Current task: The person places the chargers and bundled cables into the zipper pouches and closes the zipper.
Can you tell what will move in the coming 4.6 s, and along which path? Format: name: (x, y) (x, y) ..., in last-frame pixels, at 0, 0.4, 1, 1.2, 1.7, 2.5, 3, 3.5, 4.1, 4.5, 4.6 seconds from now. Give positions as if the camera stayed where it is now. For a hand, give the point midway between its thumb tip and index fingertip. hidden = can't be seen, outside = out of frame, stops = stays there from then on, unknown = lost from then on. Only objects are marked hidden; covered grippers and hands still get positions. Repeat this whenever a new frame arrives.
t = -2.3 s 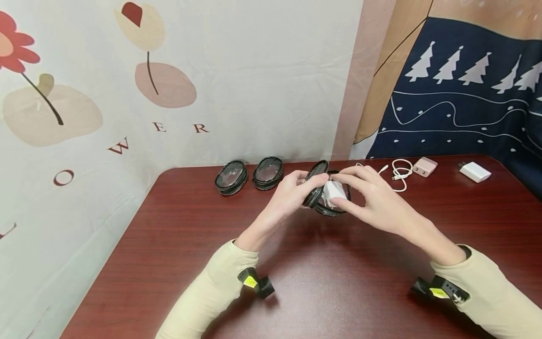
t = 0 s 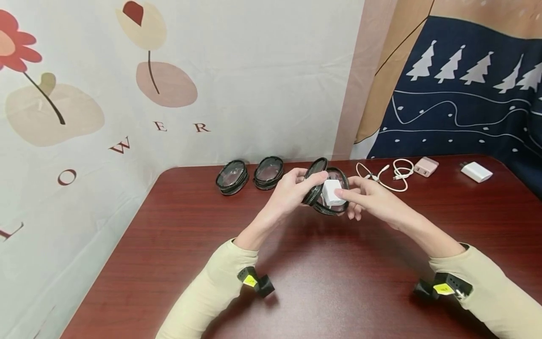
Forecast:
left hand: (313, 175) (315, 178) (318, 183) (318, 183) (319, 185) (327, 192) (320, 182) (314, 180) (319, 185) stops

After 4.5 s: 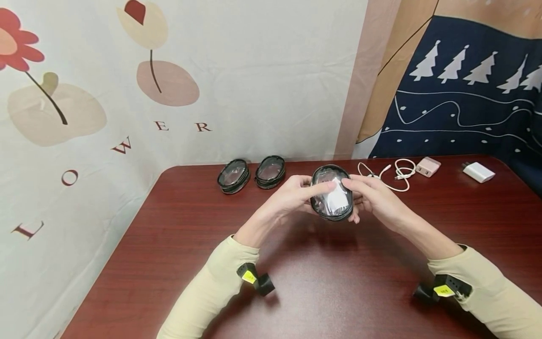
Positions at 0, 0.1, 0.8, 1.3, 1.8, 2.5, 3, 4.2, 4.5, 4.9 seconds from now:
clear zipper pouch with black trim: (332, 192) (332, 191) (330, 190) (328, 193) (327, 196) (336, 223) (335, 236) (332, 232) (331, 226) (327, 216)
white charger: (336, 198) (336, 197) (336, 196) (334, 197) (331, 202) (334, 232) (331, 245) (329, 240) (328, 235) (324, 224)
left hand: (324, 187) (322, 184) (320, 180) (318, 183) (320, 188) (335, 217) (334, 234) (331, 229) (328, 224) (324, 213)
right hand: (333, 185) (332, 184) (332, 185) (333, 185) (337, 183) (334, 189) (332, 211) (338, 208) (340, 203) (347, 197)

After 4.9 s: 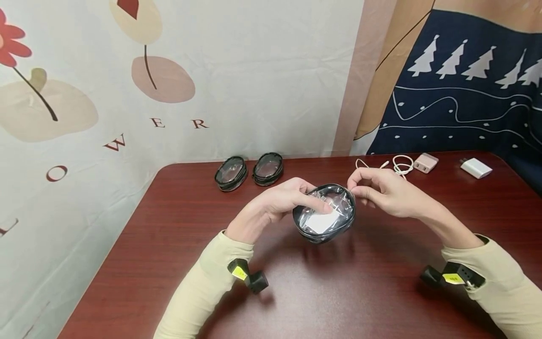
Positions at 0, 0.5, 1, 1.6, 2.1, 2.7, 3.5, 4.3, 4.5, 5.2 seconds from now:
clear zipper pouch with black trim: (324, 214) (320, 203) (316, 194) (317, 207) (321, 201) (316, 200) (308, 186) (319, 205) (319, 202) (309, 180)
white charger: (322, 221) (318, 210) (313, 201) (317, 218) (321, 210) (315, 209) (309, 193) (329, 209) (329, 204) (317, 180)
left hand: (321, 211) (317, 200) (312, 190) (315, 202) (319, 198) (312, 198) (303, 183) (313, 201) (313, 196) (299, 175)
right hand: (345, 195) (349, 189) (346, 188) (343, 189) (346, 186) (344, 183) (334, 198) (341, 189) stops

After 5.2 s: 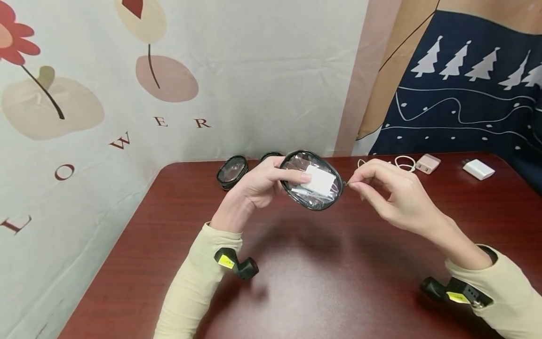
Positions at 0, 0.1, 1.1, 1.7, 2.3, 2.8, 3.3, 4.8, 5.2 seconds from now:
clear zipper pouch with black trim: (312, 180) (312, 178) (308, 165) (317, 163) (314, 160) (325, 162) (324, 163) (301, 151) (301, 155)
white charger: (319, 180) (320, 179) (317, 165) (324, 160) (322, 156) (331, 155) (330, 156) (303, 145) (302, 149)
left hand: (301, 175) (302, 173) (300, 159) (308, 157) (305, 153) (313, 158) (314, 157) (290, 148) (291, 154)
right hand: (347, 187) (346, 187) (333, 193) (331, 195) (330, 192) (348, 173) (344, 178) (341, 175) (351, 171)

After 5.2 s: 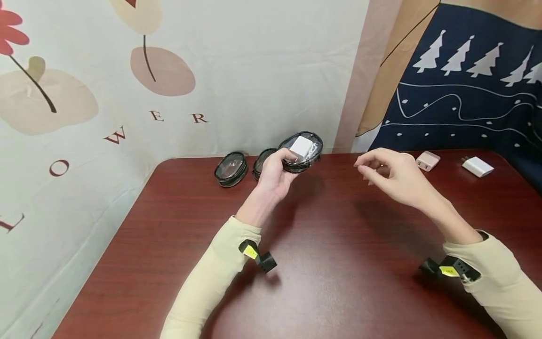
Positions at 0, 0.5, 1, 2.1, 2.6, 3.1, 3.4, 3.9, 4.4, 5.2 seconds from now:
clear zipper pouch with black trim: (300, 152) (304, 159) (311, 163) (314, 167) stops
white charger: (302, 146) (306, 155) (314, 160) (317, 163) stops
left hand: (290, 151) (295, 159) (301, 160) (298, 175) (284, 156) (270, 152) (267, 155) (263, 162) stops
right hand: (351, 169) (361, 163) (362, 162) (360, 161) (357, 160) (358, 165) (360, 169) (362, 175) (366, 176) (358, 172)

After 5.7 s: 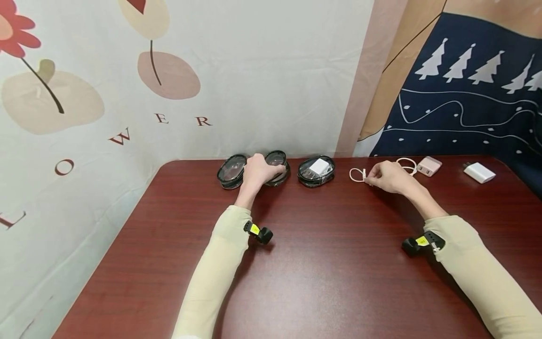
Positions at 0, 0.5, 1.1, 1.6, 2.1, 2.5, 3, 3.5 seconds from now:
clear zipper pouch with black trim: (274, 167) (276, 165) (284, 159) (291, 156) (303, 156) (311, 157) (321, 159) (323, 160)
short white USB cable: (361, 174) (361, 172) (357, 160) (359, 145) (357, 142) (354, 142) (349, 142) (345, 140)
left hand: (268, 166) (268, 165) (269, 158) (277, 151) (292, 156) (300, 155) (311, 160) (313, 160)
right hand: (362, 182) (364, 179) (363, 167) (367, 156) (364, 153) (364, 152) (359, 152) (357, 151)

